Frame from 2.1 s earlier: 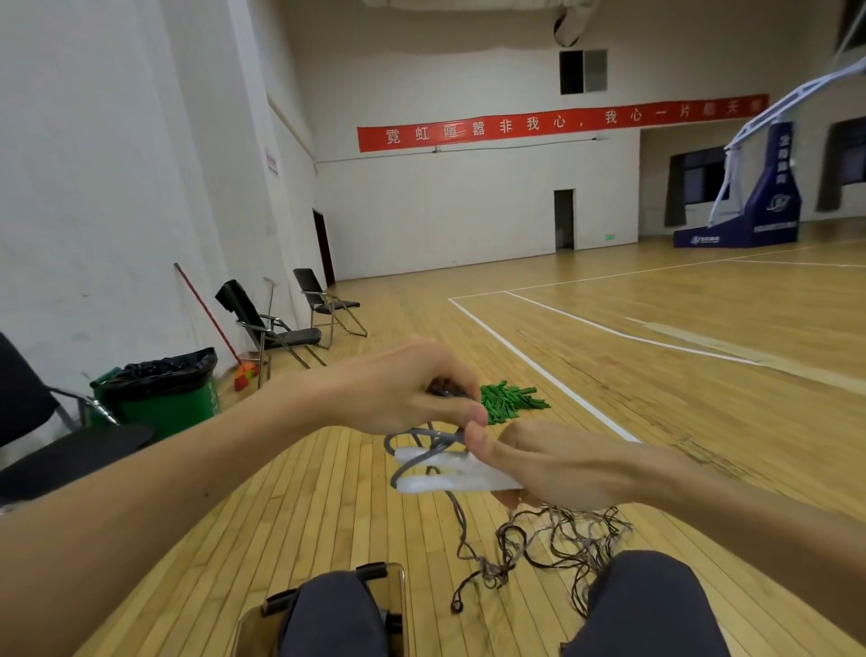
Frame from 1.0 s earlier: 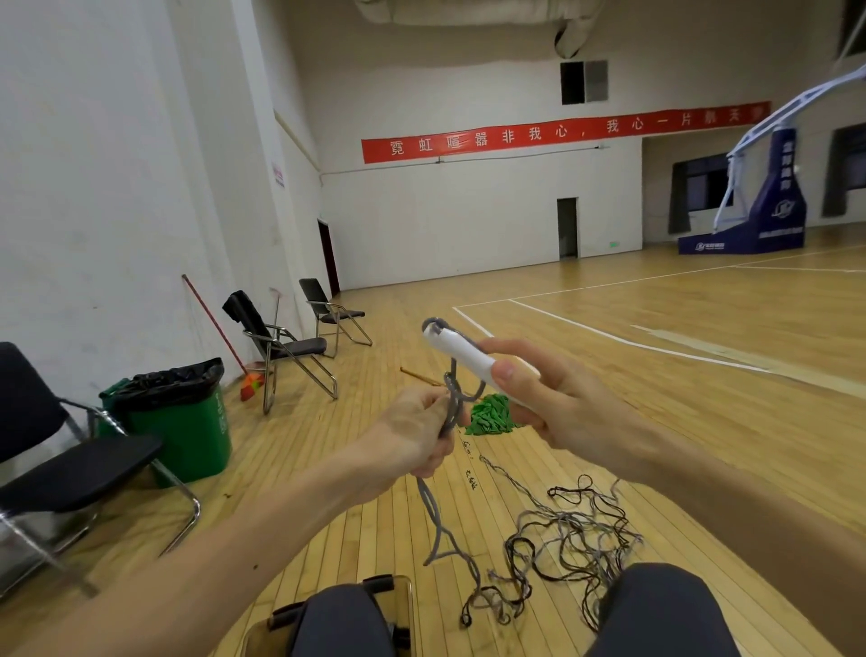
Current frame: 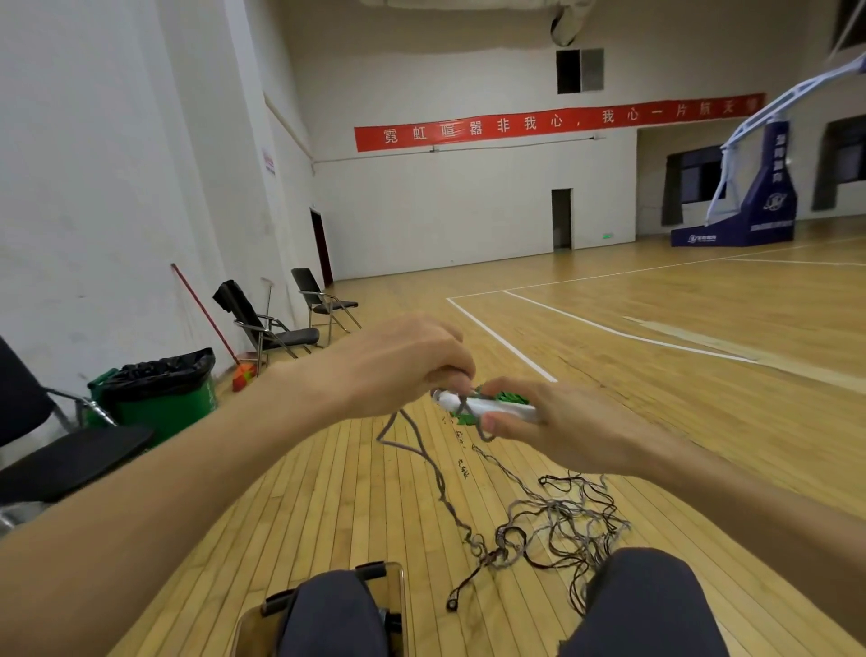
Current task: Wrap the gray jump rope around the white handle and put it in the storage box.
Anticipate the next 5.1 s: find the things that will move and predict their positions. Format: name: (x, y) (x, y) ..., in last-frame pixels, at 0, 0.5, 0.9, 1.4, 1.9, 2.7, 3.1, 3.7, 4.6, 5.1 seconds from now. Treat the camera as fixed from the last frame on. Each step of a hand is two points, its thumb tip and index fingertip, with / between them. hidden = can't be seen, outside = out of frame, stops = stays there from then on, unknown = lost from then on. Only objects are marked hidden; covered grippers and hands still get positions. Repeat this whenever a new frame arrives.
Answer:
gray jump rope with white handles: (480, 408) (478, 399) (489, 343) (534, 318) (500, 341) (459, 387) (482, 343) (536, 309) (460, 427) (448, 407)
left hand: (475, 378)/(473, 379) (477, 342)/(473, 349) (469, 336)/(473, 350) (482, 378)/(480, 392) (495, 355)/(471, 349) (495, 328)/(484, 342) (463, 314)/(466, 344) (479, 352)/(464, 409) (481, 364)/(447, 366) (476, 341)/(457, 372)
right hand: (480, 414)/(471, 387) (491, 409)/(463, 384) (512, 345)/(475, 348) (540, 306)/(510, 319) (506, 335)/(487, 344) (473, 363)/(484, 441) (484, 329)/(498, 408) (541, 288)/(527, 351) (456, 423)/(477, 472) (447, 439)/(480, 464)

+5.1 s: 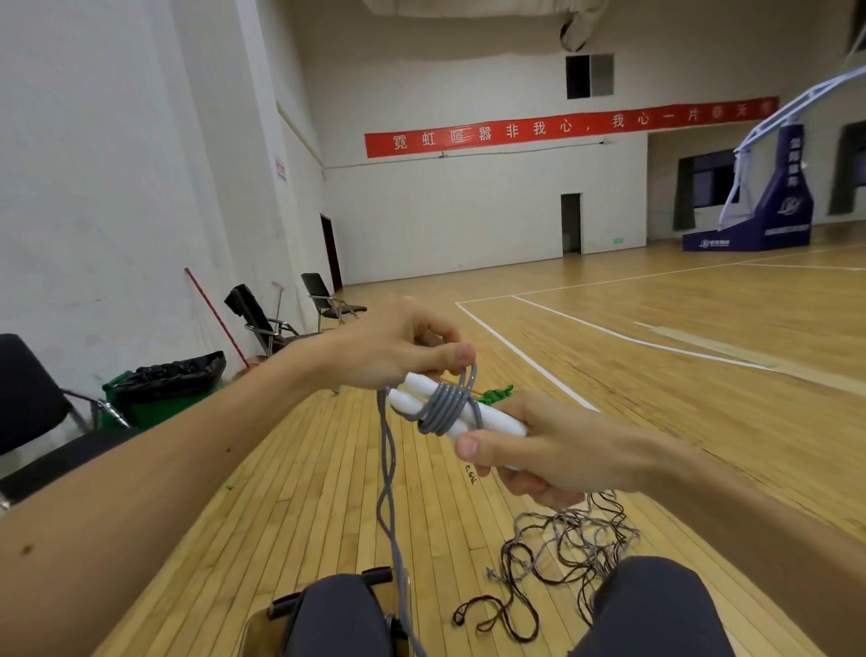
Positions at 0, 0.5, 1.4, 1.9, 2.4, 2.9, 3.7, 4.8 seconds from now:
gray jump rope with white handles: (453, 412) (473, 360) (495, 381) (459, 428) (452, 417) (456, 360) (508, 326) (452, 410)
left hand: (482, 346)/(463, 377) (458, 363)/(461, 397) (477, 398)/(458, 396) (480, 387)/(461, 376) (476, 361)/(469, 374) (454, 355)/(459, 372) (480, 380)/(481, 424) (496, 365)/(476, 346)
right hand: (452, 443)/(485, 468) (470, 409)/(481, 424) (493, 406)/(498, 405) (461, 455)/(474, 453) (451, 443)/(446, 434) (458, 417)/(453, 392) (506, 372)/(514, 354) (464, 446)/(471, 429)

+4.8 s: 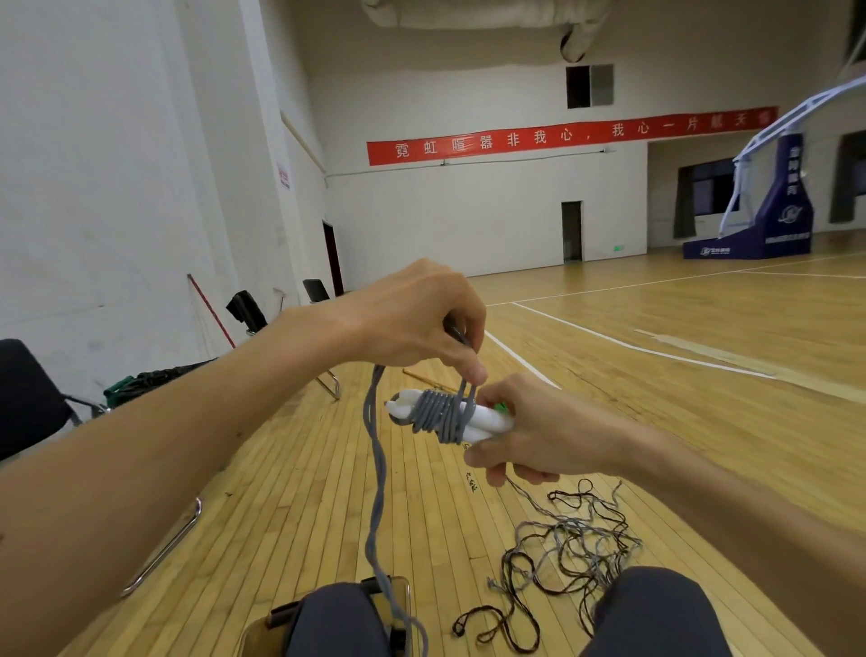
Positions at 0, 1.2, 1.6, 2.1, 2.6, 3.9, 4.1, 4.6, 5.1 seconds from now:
gray jump rope with white handles: (452, 419) (438, 333) (452, 329) (466, 364) (444, 418) (430, 391) (436, 369) (465, 355) (484, 378)
left hand: (495, 373)/(476, 355) (437, 343)/(459, 374) (442, 346)/(441, 397) (464, 398)/(429, 416) (479, 398)/(459, 383) (460, 349)/(445, 384) (449, 356)/(448, 394) (452, 379)/(449, 421) (466, 386)/(431, 393)
right hand: (463, 454)/(470, 438) (435, 378)/(448, 355) (453, 364)/(456, 358) (472, 393)/(489, 408) (460, 445)/(489, 458) (432, 435)/(429, 438) (431, 408)/(432, 417) (460, 395)/(466, 404) (485, 411)/(495, 420)

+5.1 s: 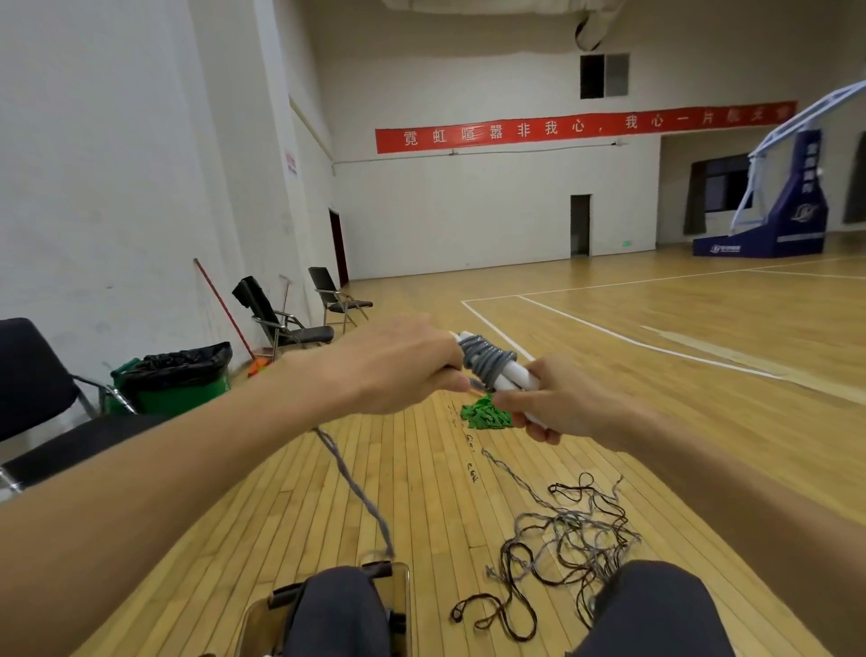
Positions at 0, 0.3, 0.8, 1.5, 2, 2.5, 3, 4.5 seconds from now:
gray jump rope with white handles: (495, 367) (460, 411) (443, 429) (452, 342) (485, 329) (479, 363) (440, 435) (457, 361)
left hand: (477, 375)/(441, 381) (495, 385)/(459, 371) (493, 380)/(444, 378) (440, 361)/(439, 380) (471, 364)/(483, 395) (459, 397)/(441, 413) (484, 419)/(450, 380) (453, 396)/(474, 414)
right hand: (494, 401)/(505, 410) (477, 442)/(503, 452) (457, 466)/(491, 473) (454, 407)/(460, 402) (478, 368)/(494, 351) (481, 394)/(489, 395) (467, 464)/(486, 473) (462, 399)/(473, 407)

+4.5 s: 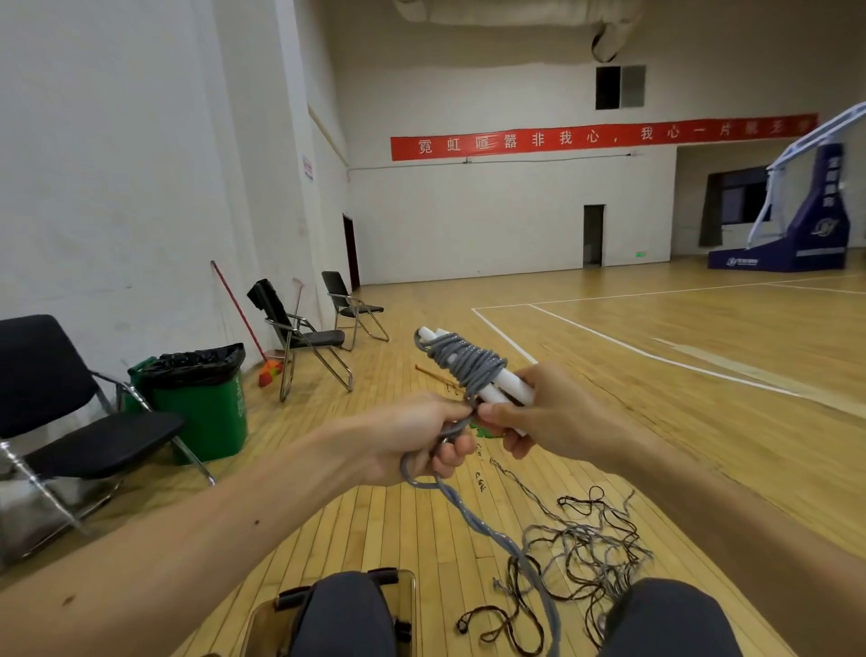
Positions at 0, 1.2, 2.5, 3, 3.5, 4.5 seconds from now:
gray jump rope with white handles: (475, 370) (452, 526) (519, 350) (507, 424) (429, 441) (461, 386)
left hand: (470, 405)/(491, 423) (501, 517)/(491, 445) (482, 420)/(496, 449) (513, 413)/(473, 421) (502, 414)/(469, 388) (451, 414)/(471, 405)
right hand: (479, 408)/(490, 416) (470, 552)/(503, 544) (518, 329)/(506, 365) (510, 334)/(487, 438) (417, 457)/(435, 473) (455, 396)/(469, 422)

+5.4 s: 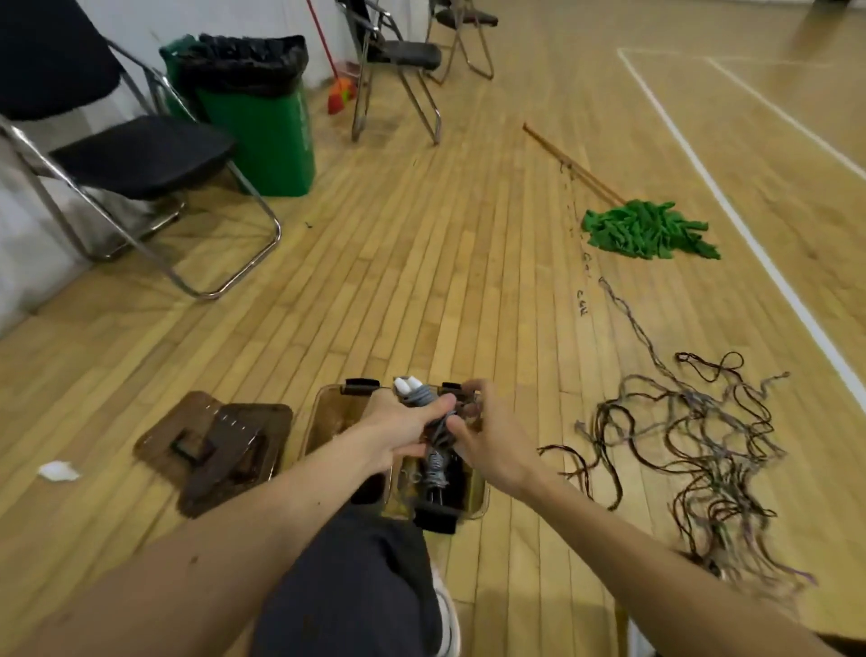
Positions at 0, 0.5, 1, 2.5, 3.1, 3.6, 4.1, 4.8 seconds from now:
gray jump rope with white handles: (430, 410) (447, 472) (451, 471) (541, 457) hidden hidden hidden hidden
left hand: (458, 396)/(433, 402) (459, 445)/(435, 451) (458, 433)/(443, 427) (747, 516)/(727, 522) unknown
right hand: (447, 418)/(455, 392) (460, 464)/(452, 469) (469, 456)/(467, 449) (701, 527)/(690, 526) unknown

